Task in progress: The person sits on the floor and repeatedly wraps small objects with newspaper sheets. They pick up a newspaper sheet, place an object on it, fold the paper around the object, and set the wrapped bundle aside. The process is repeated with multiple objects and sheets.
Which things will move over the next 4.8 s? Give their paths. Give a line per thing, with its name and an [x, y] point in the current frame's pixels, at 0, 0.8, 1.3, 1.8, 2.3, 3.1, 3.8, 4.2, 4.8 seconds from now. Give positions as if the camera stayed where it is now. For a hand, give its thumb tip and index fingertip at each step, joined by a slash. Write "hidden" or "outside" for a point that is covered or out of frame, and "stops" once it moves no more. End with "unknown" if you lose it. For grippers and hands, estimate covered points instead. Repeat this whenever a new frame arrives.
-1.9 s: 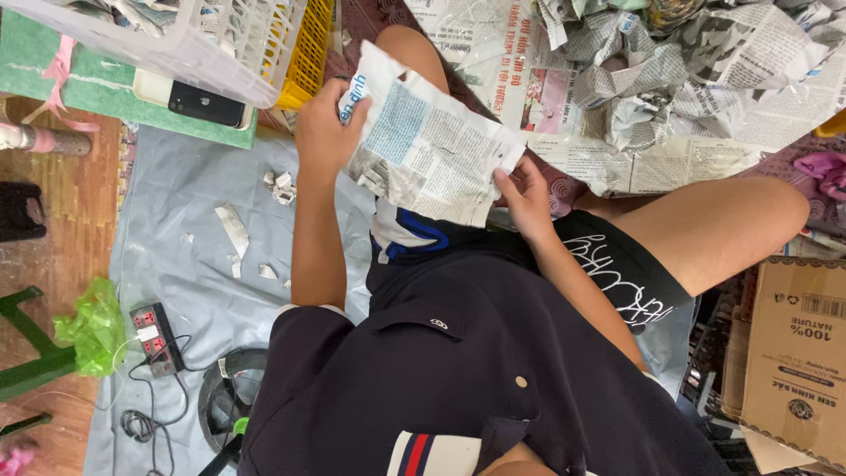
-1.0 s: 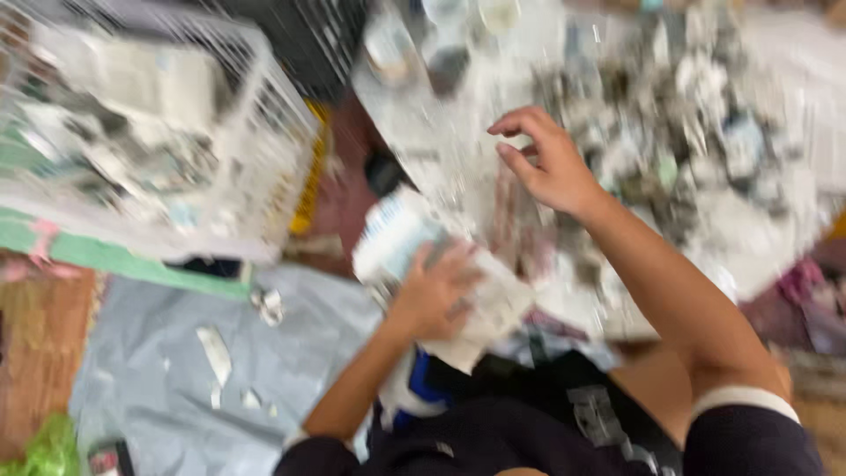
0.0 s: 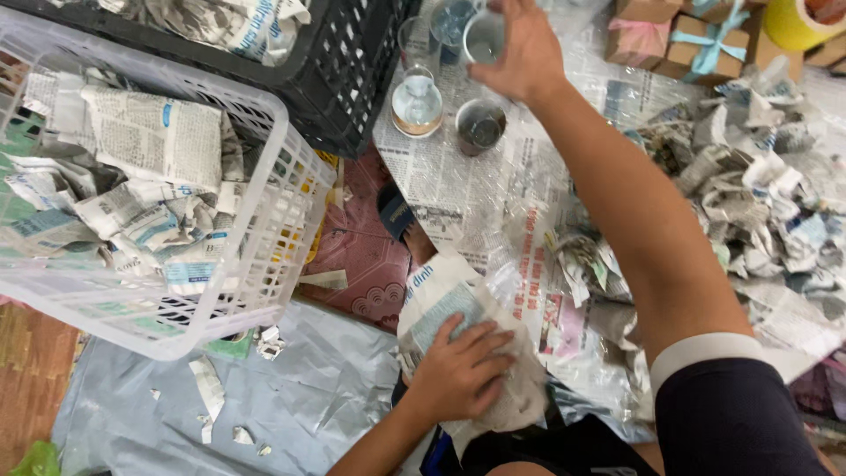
newspaper sheet with blue headline: [465, 341] [451, 419] outside [479, 472] [475, 475] [458, 459] [453, 473] [457, 462] [455, 470]
white printed cup: [488, 38] [508, 420] [480, 457] [481, 448] [486, 459] hidden hidden hidden hidden
left hand: [497, 385]/[505, 365] [477, 465]/[503, 431] outside [470, 444]/[441, 372] [463, 448]/[470, 412] [451, 451]/[454, 436] outside/[462, 438] [440, 459]/[457, 424] outside/[451, 448]
right hand: [473, 70]/[495, 13] [556, 367]/[499, 352] [470, 446]/[490, 401] [475, 441]/[481, 392] [473, 449]/[525, 368] [507, 450]/[497, 430] outside/[466, 427] [467, 467]/[458, 443] outside/[465, 454]

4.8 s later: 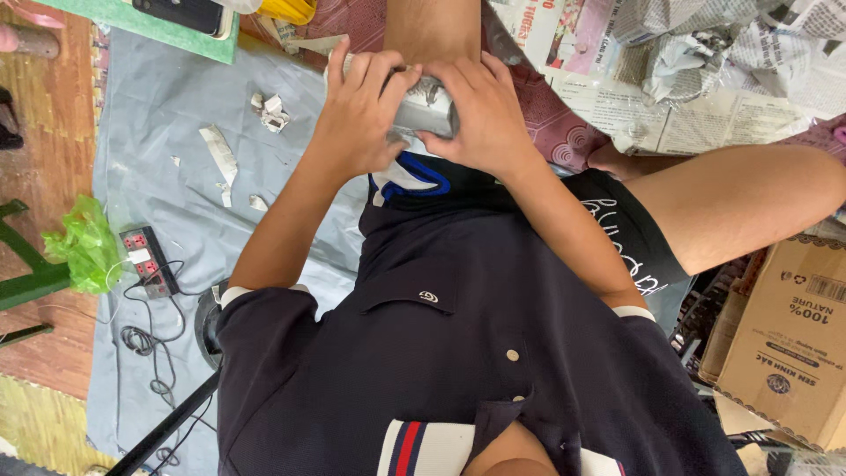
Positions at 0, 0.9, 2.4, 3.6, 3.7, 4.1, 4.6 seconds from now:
newspaper sheet with blue headline: [420, 108] [429, 134] [428, 124] [614, 8] outside outside outside
left hand: [402, 140]/[414, 75] [416, 165]/[421, 107] [430, 154]/[425, 95] [583, 66]/outside [579, 46]/outside [580, 37]/outside [523, 56]/outside
right hand: [423, 138]/[428, 70] [452, 160]/[456, 111] [464, 163]/[448, 133] [594, 107]/[582, 76] [566, 100]/[580, 79] [532, 102]/[544, 84] [494, 129]/[527, 90]

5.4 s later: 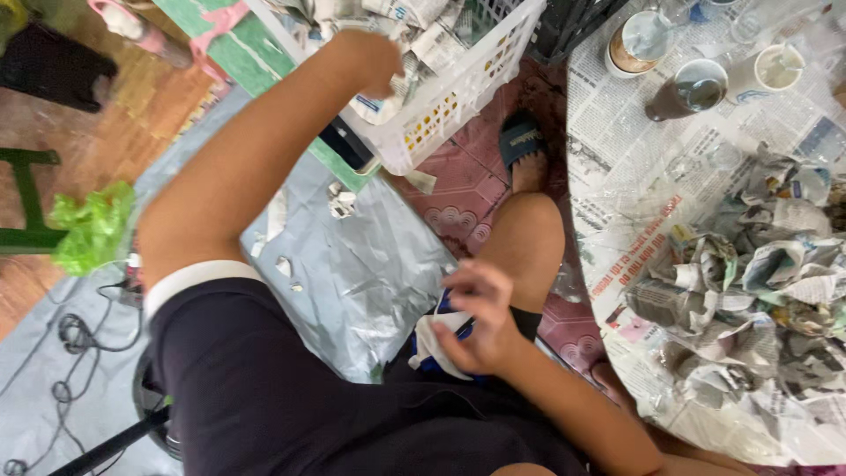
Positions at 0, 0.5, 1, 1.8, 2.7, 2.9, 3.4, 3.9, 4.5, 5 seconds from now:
newspaper sheet with light blue panels: hidden hidden [374, 103] [598, 354] [641, 340] [648, 338] [661, 321] [652, 330] [593, 340] [604, 332]
left hand: [383, 87]/[397, 76] [377, 124]/[389, 118] [402, 99]/[386, 79] [607, 359]/[624, 358] [627, 324]/[652, 307] [623, 306]/[644, 284] [615, 313]/[654, 264] [631, 326]/[652, 273] [618, 292]/[613, 287] [618, 291]/[622, 279]
right hand: [432, 320]/[460, 303] [437, 306]/[461, 274] [440, 304]/[465, 267] [580, 361]/[623, 334] [662, 352]/[723, 365] [671, 359]/[738, 381] [695, 361]/[715, 368] [711, 366]/[706, 358] [638, 372]/[646, 345] [613, 353]/[621, 338]

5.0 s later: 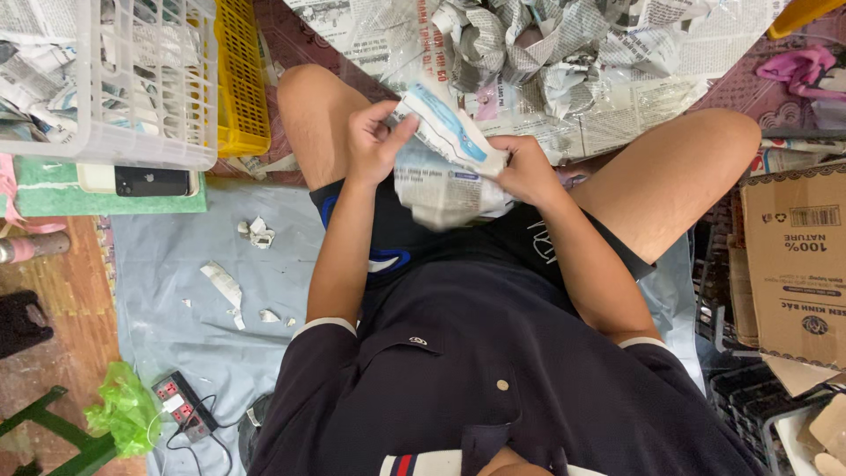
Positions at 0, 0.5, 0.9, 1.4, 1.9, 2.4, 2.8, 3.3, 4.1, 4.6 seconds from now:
newspaper sheet with light blue panels: [447, 159] [465, 182] [449, 187] [433, 196] [426, 187] [389, 194] [388, 210] [385, 197] [372, 214] [376, 217]
small clear glass piece: hidden hidden hidden hidden hidden [391, 192] [366, 162] [365, 166] stops
left hand: [413, 121]/[413, 110] [436, 134]/[429, 127] [429, 132]/[428, 121] [435, 148]/[439, 126] [421, 142]/[425, 120] [373, 175]/[371, 165] [367, 196]/[362, 184] [344, 167]/[340, 155] [357, 187]/[337, 160] [357, 194]/[338, 163]
right hand: [473, 168]/[470, 150] [488, 146]/[486, 132] [493, 123]/[494, 107] unknown

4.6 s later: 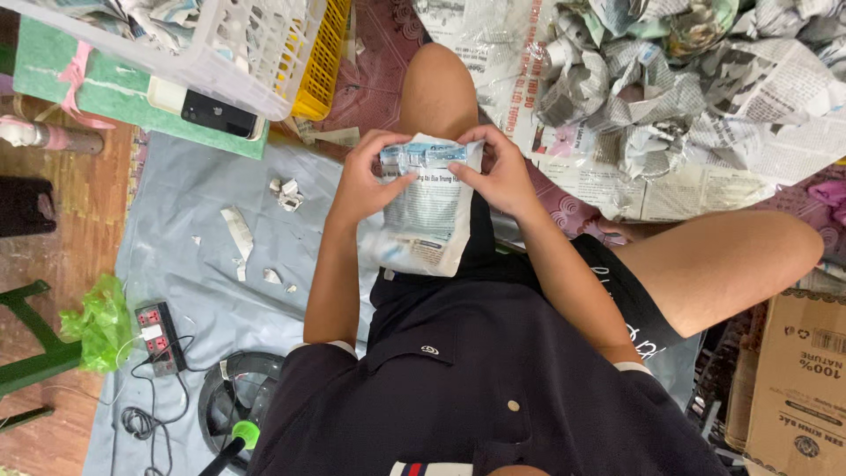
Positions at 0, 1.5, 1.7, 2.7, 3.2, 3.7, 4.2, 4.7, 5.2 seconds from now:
newspaper sheet with light blue panels: [423, 205] [425, 219] [427, 217] [428, 216] [427, 203] [434, 207] [428, 213] [439, 226] [433, 211]
left hand: [413, 176]/[407, 140] [407, 184]/[410, 171] [408, 185]/[416, 152] [412, 188]/[418, 172] [410, 188]/[415, 173] [410, 204]/[418, 190] [405, 202]/[414, 179] [425, 214]/[425, 201] [415, 205]/[420, 186]
right hand: [452, 169]/[461, 143] [452, 187]/[453, 158] [451, 186]/[454, 144] [447, 192]/[444, 178] [446, 194]/[440, 175] [440, 207]/[436, 183] [437, 201]/[427, 187] [447, 219]/[437, 192] [436, 203]/[432, 181]

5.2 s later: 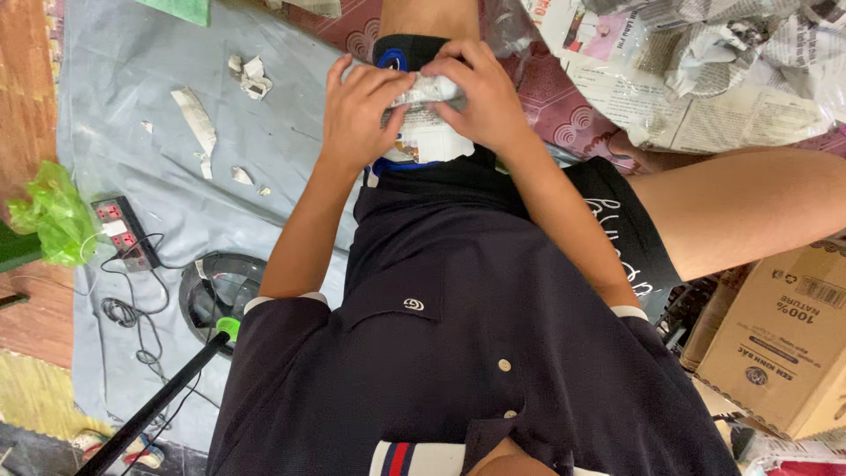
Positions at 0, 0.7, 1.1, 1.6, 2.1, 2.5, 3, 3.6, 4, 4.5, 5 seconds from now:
newspaper sheet with light blue panels: [428, 116] [427, 129] [425, 146] [413, 131] outside outside hidden hidden hidden hidden hidden
left hand: [405, 106]/[412, 79] [413, 144]/[421, 117] [415, 166]/[415, 149] [402, 127]/[388, 106] outside outside outside outside outside outside outside
right hand: [433, 105]/[429, 73] [436, 144]/[440, 118] [442, 163]/[438, 133] [449, 152]/[450, 115] [641, 15]/outside outside outside outside outside outside [329, 28]/outside

